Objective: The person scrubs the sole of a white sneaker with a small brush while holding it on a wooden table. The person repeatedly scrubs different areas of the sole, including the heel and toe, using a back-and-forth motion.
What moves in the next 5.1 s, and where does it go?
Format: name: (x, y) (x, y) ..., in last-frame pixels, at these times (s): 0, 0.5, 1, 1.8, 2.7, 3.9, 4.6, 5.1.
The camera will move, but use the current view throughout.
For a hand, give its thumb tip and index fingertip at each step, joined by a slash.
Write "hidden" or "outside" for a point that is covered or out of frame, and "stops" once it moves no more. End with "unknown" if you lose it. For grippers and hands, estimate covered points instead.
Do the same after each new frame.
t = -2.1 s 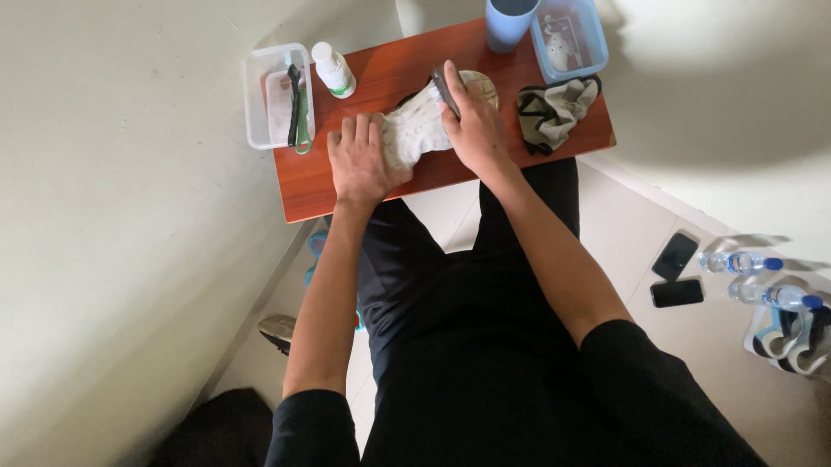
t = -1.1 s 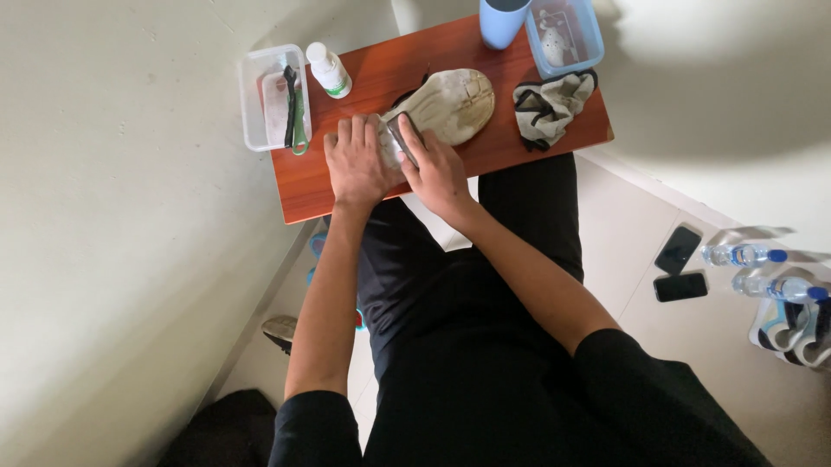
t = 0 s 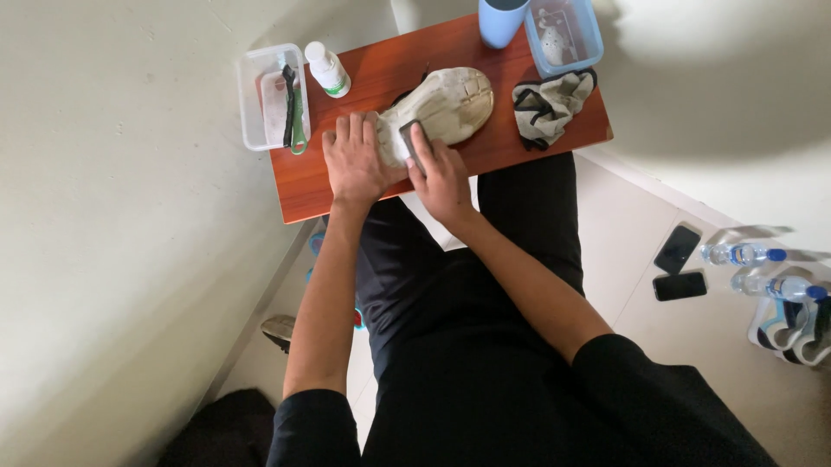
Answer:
small brown scrub brush: (415, 145) (482, 113) (447, 140) (434, 112) (431, 97) (420, 126) (453, 121) (449, 129)
right hand: (407, 160)/(411, 123) (469, 131)/(498, 97) (427, 152)/(455, 137) (425, 134)/(439, 101) (426, 118)/(433, 75) (395, 136)/(417, 108) (428, 130)/(451, 107) (424, 140)/(448, 115)

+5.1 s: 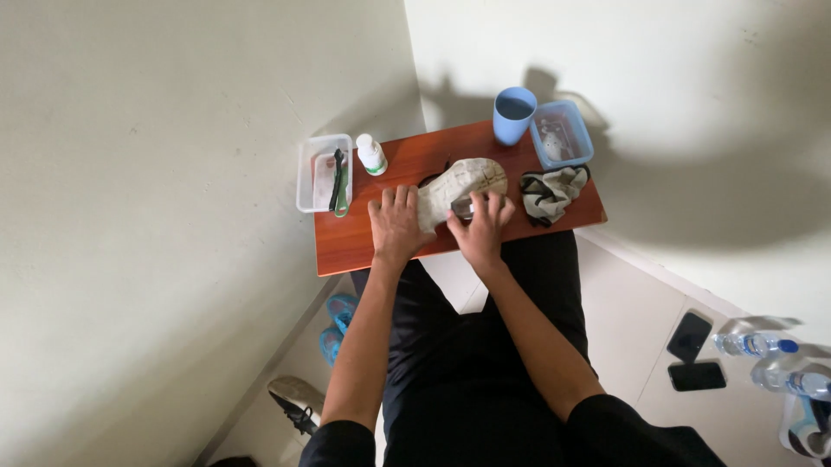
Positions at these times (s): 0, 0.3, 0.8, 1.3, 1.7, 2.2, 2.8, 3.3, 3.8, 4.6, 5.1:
small brown scrub brush: (469, 205) (477, 199) (456, 197) (443, 191) (443, 192) (441, 203) (475, 190) (449, 217) (470, 203) (473, 210) (479, 203)
right hand: (447, 213)/(468, 194) (456, 204)/(478, 188) (435, 202)/(454, 186) (424, 198)/(439, 176) (425, 203)/(439, 182) (423, 215)/(437, 189) (450, 198)/(471, 180) (429, 232)/(445, 205) (448, 212)/(467, 193) (452, 217)/(469, 194) (457, 210)/(478, 191)

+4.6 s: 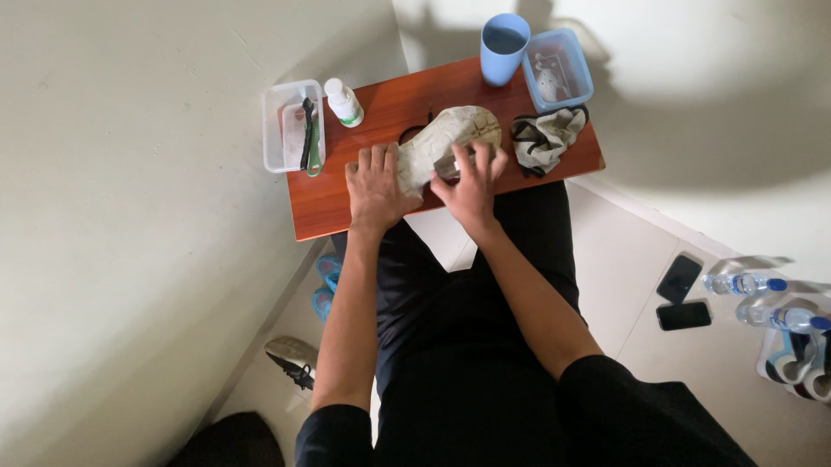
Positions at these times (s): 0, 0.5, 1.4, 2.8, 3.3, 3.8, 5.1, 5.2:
small brown scrub brush: (454, 165) (462, 156) (462, 146) (438, 138) (406, 162) (399, 170) (418, 180) (436, 163)
left hand: (417, 204)/(392, 148) (418, 203)/(392, 149) (412, 203)/(372, 149) (408, 208)/(375, 159) (407, 209)/(376, 160) (403, 219)/(378, 160) (395, 220)/(383, 162) (396, 221)/(382, 166)
right hand: (432, 174)/(450, 147) (438, 165)/(460, 143) (436, 152)/(461, 132) (418, 148)/(434, 125) (392, 176)/(404, 148) (379, 185)/(393, 154) (395, 198)/(411, 163) (412, 175)/(433, 148)

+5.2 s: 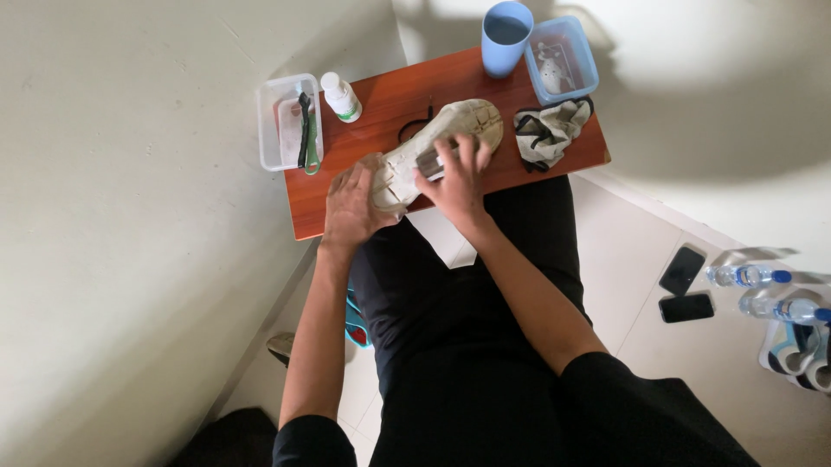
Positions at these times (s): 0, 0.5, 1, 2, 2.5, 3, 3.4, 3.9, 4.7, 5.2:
small brown scrub brush: (436, 158) (454, 160) (454, 164) (432, 167) (415, 173) (411, 160) (415, 149) (419, 150) (424, 144) (431, 152)
right hand: (412, 171)/(433, 143) (429, 169)/(452, 146) (429, 172)/(453, 151) (406, 176)/(427, 152) (392, 188)/(410, 157) (390, 172)/(406, 147) (394, 165)/(410, 136) (399, 164)/(413, 137) (403, 151)/(418, 130) (407, 161)/(425, 139)

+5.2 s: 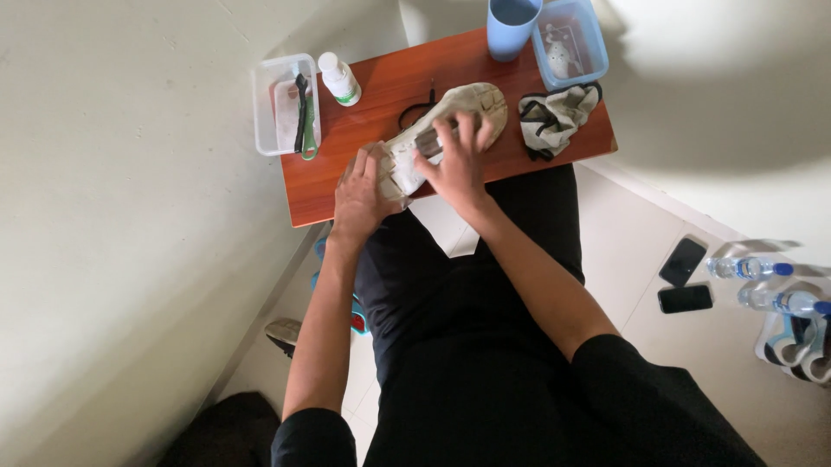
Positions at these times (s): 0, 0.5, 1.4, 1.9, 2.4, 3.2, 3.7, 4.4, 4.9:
small brown scrub brush: (436, 139) (445, 143) (459, 148) (468, 139) (462, 133) (421, 152) (420, 143) (432, 122) (433, 135)
right hand: (412, 148)/(430, 125) (417, 152)/(441, 129) (431, 154)/(456, 133) (439, 146)/(465, 124) (436, 143)/(460, 120) (401, 166)/(417, 137) (399, 154)/(414, 128) (411, 130)/(427, 104) (409, 144)/(428, 123)

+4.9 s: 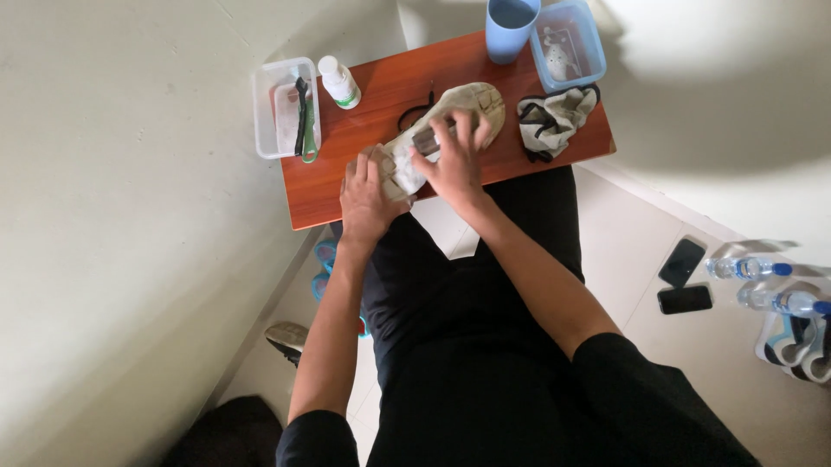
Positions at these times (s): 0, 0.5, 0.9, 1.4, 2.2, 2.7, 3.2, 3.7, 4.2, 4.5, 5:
small brown scrub brush: (434, 137) (437, 138) (451, 125) (453, 123) (416, 160) (409, 164) (426, 155) (435, 146) (438, 133) (448, 94) (448, 105)
left hand: (410, 203)/(379, 150) (403, 204)/(381, 142) (401, 204)/(381, 144) (406, 201)/(384, 143) (402, 201)/(385, 138) (384, 177)/(377, 134) (403, 197)/(380, 131) stops
right hand: (410, 147)/(429, 126) (412, 145)/(432, 125) (426, 135)/(449, 109) (429, 133)/(450, 106) (394, 174)/(412, 143) (381, 177)/(400, 144) (404, 170)/(420, 138) (412, 159)/(432, 128) (441, 154)/(446, 115) (448, 116)/(452, 76) (444, 127)/(445, 87)

